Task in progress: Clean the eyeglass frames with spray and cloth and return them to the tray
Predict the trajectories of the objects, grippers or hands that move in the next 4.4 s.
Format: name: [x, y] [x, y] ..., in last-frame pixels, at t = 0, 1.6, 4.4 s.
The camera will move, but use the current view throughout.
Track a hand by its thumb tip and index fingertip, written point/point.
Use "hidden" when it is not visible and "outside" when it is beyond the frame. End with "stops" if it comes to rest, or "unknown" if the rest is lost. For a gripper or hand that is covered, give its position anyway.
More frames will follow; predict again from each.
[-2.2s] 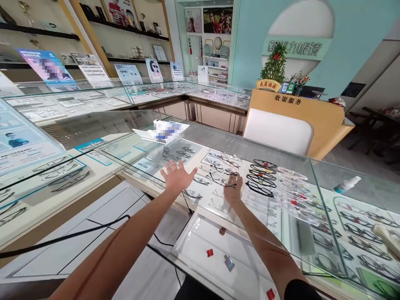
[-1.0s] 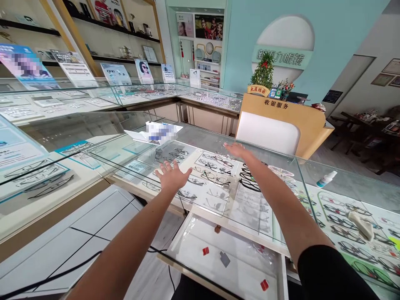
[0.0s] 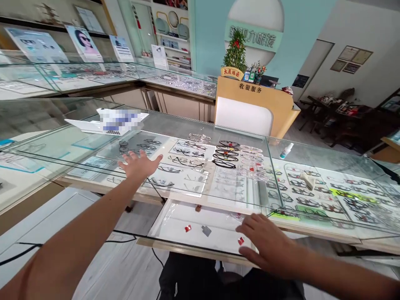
left hand: [162, 154]/[140, 152] [151, 155]/[138, 153] [153, 261]/[152, 260]
right hand: [240, 251]/[235, 238] [254, 203]/[265, 182] [257, 203]/[267, 187]

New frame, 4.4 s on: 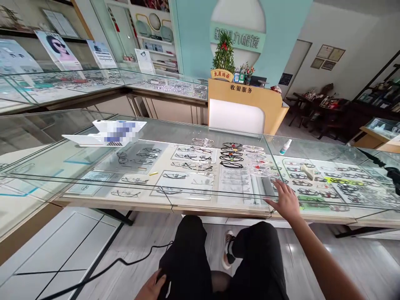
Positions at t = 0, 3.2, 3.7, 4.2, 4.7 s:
small white spray bottle with blue label: [285, 147] [285, 147] [285, 147] [286, 139] [234, 144]
left hand: [175, 266]/[172, 265] [216, 215]/[211, 226] [291, 146]/[283, 137] [290, 141]/[287, 141] [244, 143]/[239, 147]

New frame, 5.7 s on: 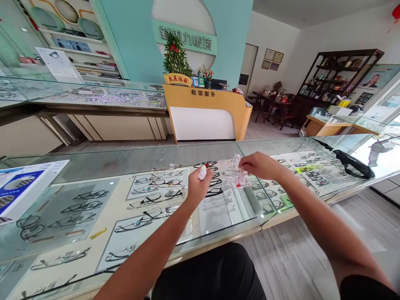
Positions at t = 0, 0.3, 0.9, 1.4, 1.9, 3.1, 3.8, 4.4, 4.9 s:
small white spray bottle with blue label: [202, 173] [185, 162] [186, 164] [189, 166] [188, 165] [183, 169] [186, 167] [190, 168] [201, 173]
clear plastic eyeglasses: [236, 173] [207, 154] [201, 161] [204, 164] [206, 164] [210, 158] [214, 157] [221, 151] [220, 153]
left hand: [212, 171]/[207, 178] [199, 158]/[195, 163] [203, 167]/[192, 168] [206, 168]/[195, 170] [204, 168]/[194, 169] [192, 164]/[188, 167] [198, 163]/[199, 161] [202, 166]/[203, 163] [209, 171]/[209, 169]
right hand: [244, 169]/[238, 174] [214, 158]/[206, 157] [209, 166]/[200, 165] [206, 164]/[206, 166] [208, 165]/[208, 167] [217, 162]/[218, 164] [218, 160]/[216, 161] [224, 153]/[223, 155] [223, 155]/[223, 156]

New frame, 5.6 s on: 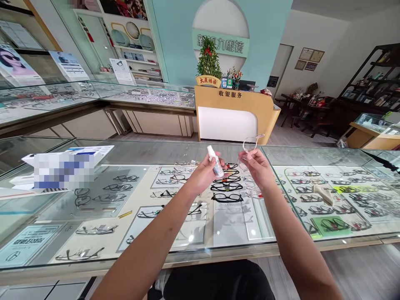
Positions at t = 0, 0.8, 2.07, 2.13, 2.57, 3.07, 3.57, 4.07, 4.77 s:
small white spray bottle with blue label: [215, 162] [215, 166] [150, 149] [149, 152] [148, 159] [149, 161] stops
clear plastic eyeglasses: [249, 151] [229, 159] [240, 155] stops
left hand: [218, 157]/[219, 157] [218, 157]/[219, 170] [160, 152]/[154, 148] [157, 155]/[152, 151] [159, 161]/[152, 159] unknown
right hand: [247, 156]/[249, 158] [230, 166]/[231, 168] [241, 159]/[242, 162] stops

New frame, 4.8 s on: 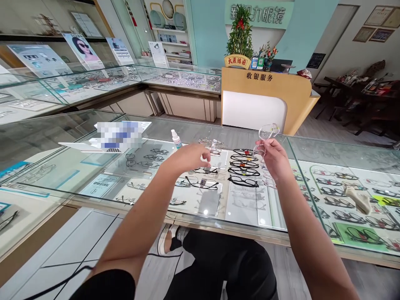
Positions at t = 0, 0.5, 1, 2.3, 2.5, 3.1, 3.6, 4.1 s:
clear plastic eyeglasses: [265, 139] [265, 140] [267, 140] [281, 138] [281, 137] [282, 135] [318, 141] [319, 142]
thin dark-rimmed eyeglasses: [201, 184] [201, 179] [204, 167] [198, 161] stops
thick black-rimmed eyeglasses: [243, 182] [243, 182] [243, 182] [243, 182] [243, 182] [244, 177] [245, 169] [250, 169]
left hand: [208, 165]/[207, 164] [201, 180]/[200, 180] [202, 167]/[202, 168] [245, 167]/[245, 164] [247, 163]/[245, 160] [246, 180]/[243, 178] [245, 170]/[242, 170] [268, 163]/[264, 164]
right hand: [265, 143]/[266, 146] [265, 144]/[266, 146] [266, 143]/[267, 146] [281, 138]/[282, 141] [281, 138]/[281, 141] [284, 137]/[284, 140] [321, 141]/[320, 144] [325, 143]/[321, 147]

